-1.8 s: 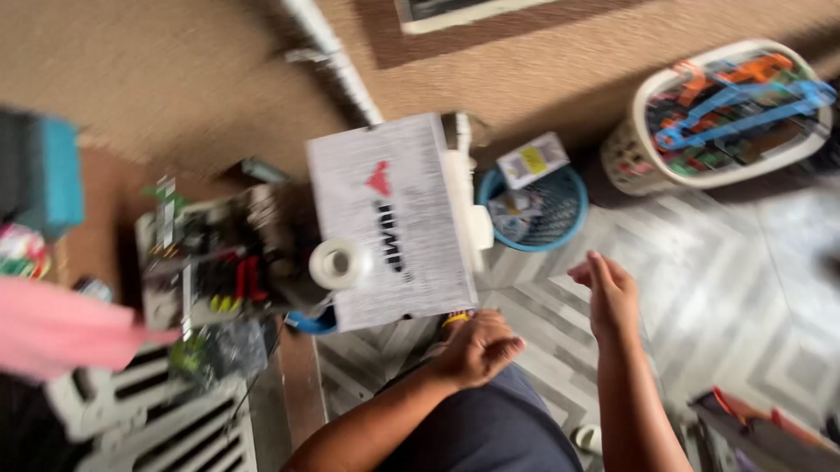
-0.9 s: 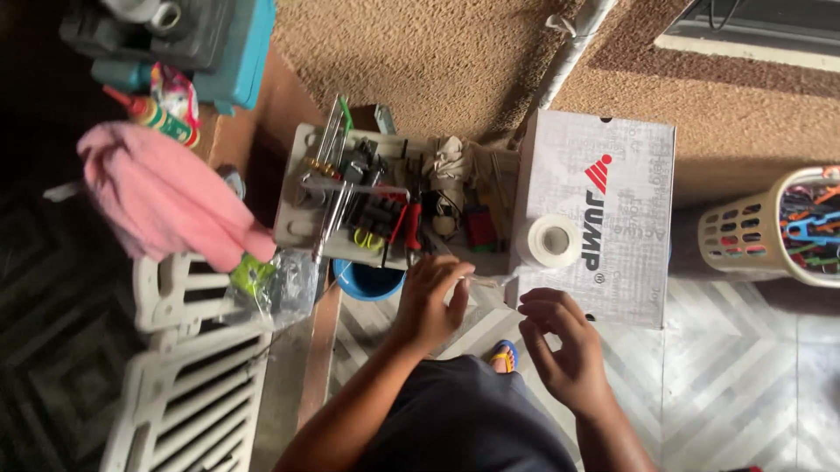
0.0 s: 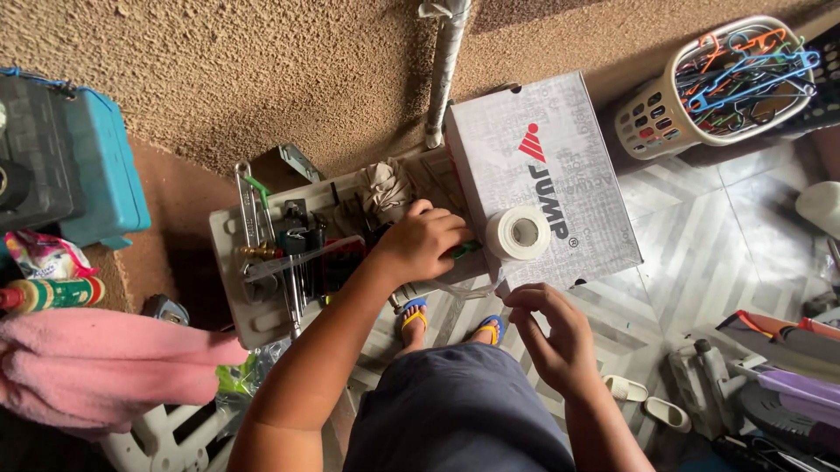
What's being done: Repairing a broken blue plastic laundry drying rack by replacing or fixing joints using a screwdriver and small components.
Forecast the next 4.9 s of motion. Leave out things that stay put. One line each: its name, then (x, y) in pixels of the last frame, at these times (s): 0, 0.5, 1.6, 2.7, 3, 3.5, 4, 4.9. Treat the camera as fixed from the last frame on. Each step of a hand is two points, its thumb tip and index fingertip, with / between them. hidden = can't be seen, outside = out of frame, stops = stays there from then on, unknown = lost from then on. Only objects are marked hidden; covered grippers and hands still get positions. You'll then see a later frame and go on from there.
green plastic clothespin: (462, 249) (470, 307) (548, 333) (565, 343) (605, 353) (639, 357) (671, 387) (573, 344)
small dark red box: (447, 270) (435, 315) (434, 238) (455, 316) stops
left hand: (451, 262)/(468, 238) (453, 331)/(472, 286) (437, 245)/(450, 231) (562, 370)/(555, 354) (609, 379)/(601, 363) (639, 377)/(630, 371) (665, 396)/(665, 385) (580, 357)/(577, 337)
right hand: (518, 312)/(512, 301) (491, 320)/(493, 296) (585, 349)/(552, 304) (563, 356)/(563, 342) (604, 370)/(607, 358) (643, 372)/(654, 369) (666, 392)/(682, 377) (575, 358)/(589, 345)

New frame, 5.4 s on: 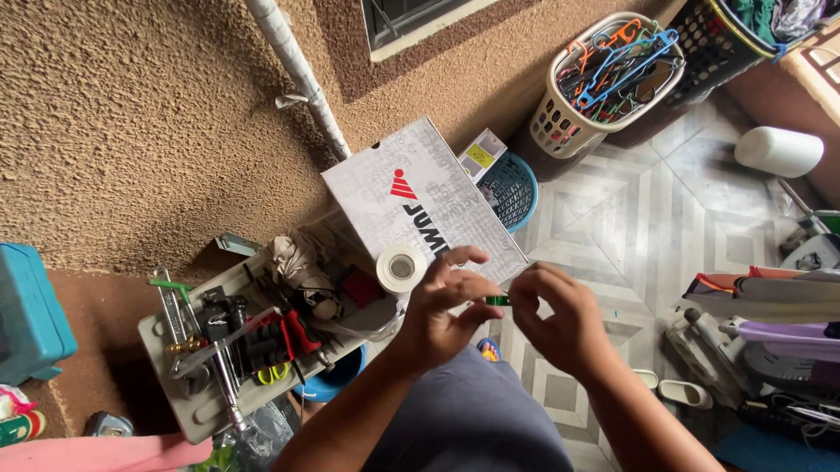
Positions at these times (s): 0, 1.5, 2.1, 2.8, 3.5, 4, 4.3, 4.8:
green plastic clothespin: (497, 300) (495, 266) (474, 239) (486, 243) (482, 232) (470, 230) (496, 237) (681, 324)
left hand: (503, 313)/(497, 298) (491, 276)/(487, 266) (472, 243)/(464, 246) (467, 245)/(481, 250) (470, 239)/(474, 243) (463, 240)/(457, 241) (484, 250)/(485, 251) (666, 324)/(656, 326)
right hand: (516, 305)/(519, 296) (507, 276)/(505, 268) (503, 250)/(500, 245) (506, 244)/(505, 243) (503, 252)/(502, 246) (676, 383)/(677, 370) unknown

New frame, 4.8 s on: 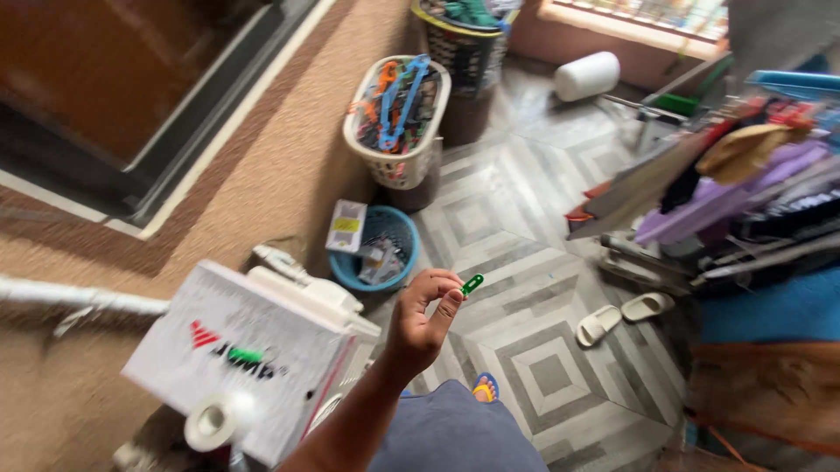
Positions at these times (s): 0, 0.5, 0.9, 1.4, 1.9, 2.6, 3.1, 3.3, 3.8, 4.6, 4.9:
green plastic clothespin: (471, 285) (601, 313) (626, 313) (459, 313) (337, 386) (380, 364) (565, 352) (629, 344) (600, 246) (670, 201) (697, 184)
green clothespin half with metal ring: (245, 355) (245, 355) (245, 355) (245, 355) (283, 316) (393, 349) (672, 350) (752, 335) hidden hidden hidden
left hand: (457, 293)/(458, 297) (589, 322)/(593, 321) (612, 318)/(618, 307) (460, 330)/(466, 315) (339, 394)/(344, 375) (381, 376)/(393, 353) (584, 360)/(586, 359) (650, 359)/(648, 351) (620, 258)/(618, 252) (645, 190)/(649, 195) (683, 192)/(688, 201)
right hand: (766, 431)/(759, 410) (796, 434)/(793, 412) (625, 320)/(627, 304) (464, 308)/(451, 300) (333, 314)/(331, 289) (418, 364)/(417, 354) (613, 366)/(615, 356) (675, 357)/(682, 346) (733, 231)/(733, 222) (706, 167)/(714, 163) (716, 166)/(721, 166)

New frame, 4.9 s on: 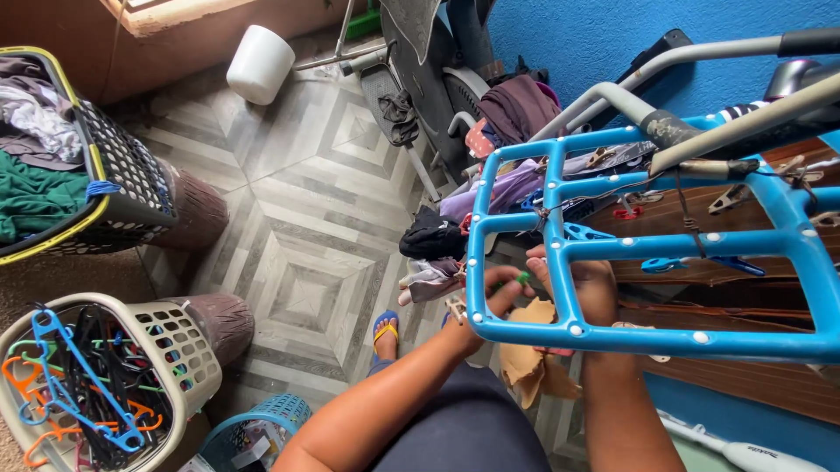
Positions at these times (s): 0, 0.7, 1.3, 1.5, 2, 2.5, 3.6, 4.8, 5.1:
green plastic clothespin: (522, 278) (505, 253) (508, 258) (506, 260) (512, 271) (518, 294) (548, 289) hidden hidden
left hand: (515, 284)/(524, 279) (502, 256)/(507, 250) (505, 265)/(502, 248) (500, 267)/(500, 251) (504, 281)/(504, 269) (519, 312)/(523, 293) (551, 301)/(546, 284) (534, 301)/(526, 281) (528, 301)/(527, 280)
right hand: (529, 264)/(531, 257) (519, 243)/(520, 237) (516, 245)/(513, 246) (516, 250)/(514, 250) (525, 272)/(518, 267) (534, 298)/(529, 283) (578, 393)/(586, 370) (554, 325)/(568, 312) (534, 316)/(542, 306)

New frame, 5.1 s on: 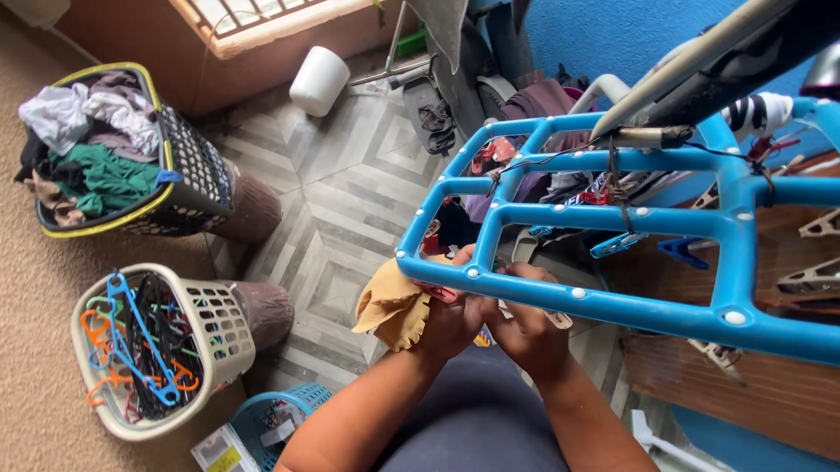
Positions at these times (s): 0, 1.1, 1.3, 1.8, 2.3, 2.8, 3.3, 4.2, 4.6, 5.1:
green plastic clothespin: hidden hidden hidden (510, 267) (501, 259) (499, 262) (501, 260) stops
left hand: (485, 276)/(489, 258) (448, 279)/(484, 256) (451, 276)/(488, 254) (490, 274)/(495, 258) (490, 285)/(497, 256) (465, 284)/(492, 252) (480, 269)/(489, 258) (482, 285)/(487, 245) stops
right hand: (487, 290)/(493, 280) (499, 283)/(509, 273) (497, 282)/(505, 270) (502, 285)/(513, 269) (513, 272)/(508, 256) (491, 286)/(503, 262) (507, 277)/(503, 259) (502, 262)/(494, 254) (502, 262)/(497, 252) (483, 266)/(490, 252)

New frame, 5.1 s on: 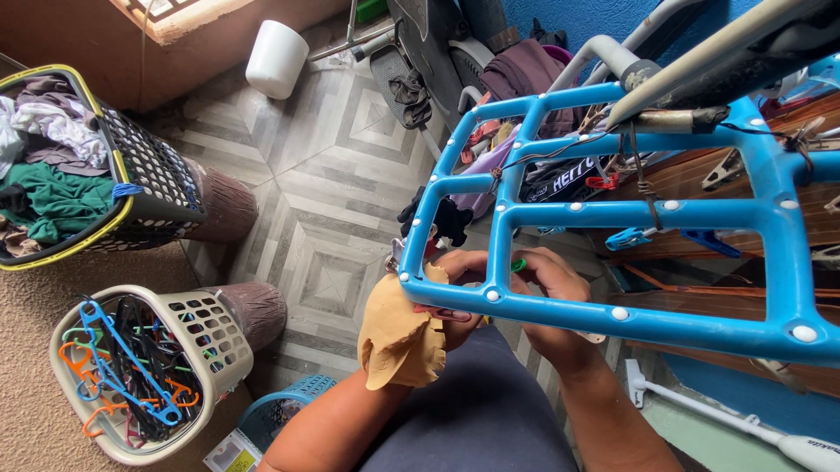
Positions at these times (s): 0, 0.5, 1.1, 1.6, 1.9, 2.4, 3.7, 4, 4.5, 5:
left hand: (501, 308)/(496, 261) (492, 306)/(496, 269) (485, 272)/(498, 267) (483, 295)/(497, 269) (498, 311)/(505, 277) (486, 281)/(498, 272) (495, 297)/(505, 261) (495, 302)/(507, 266) (493, 303)/(505, 267) (496, 300)/(503, 271)
right hand: (500, 279)/(505, 261) (507, 277)/(507, 267) (508, 278)/(510, 274) (513, 281)/(509, 276) (516, 285)/(512, 281) (520, 283)/(519, 287) (512, 279)/(516, 256) (516, 283)/(520, 260) stops

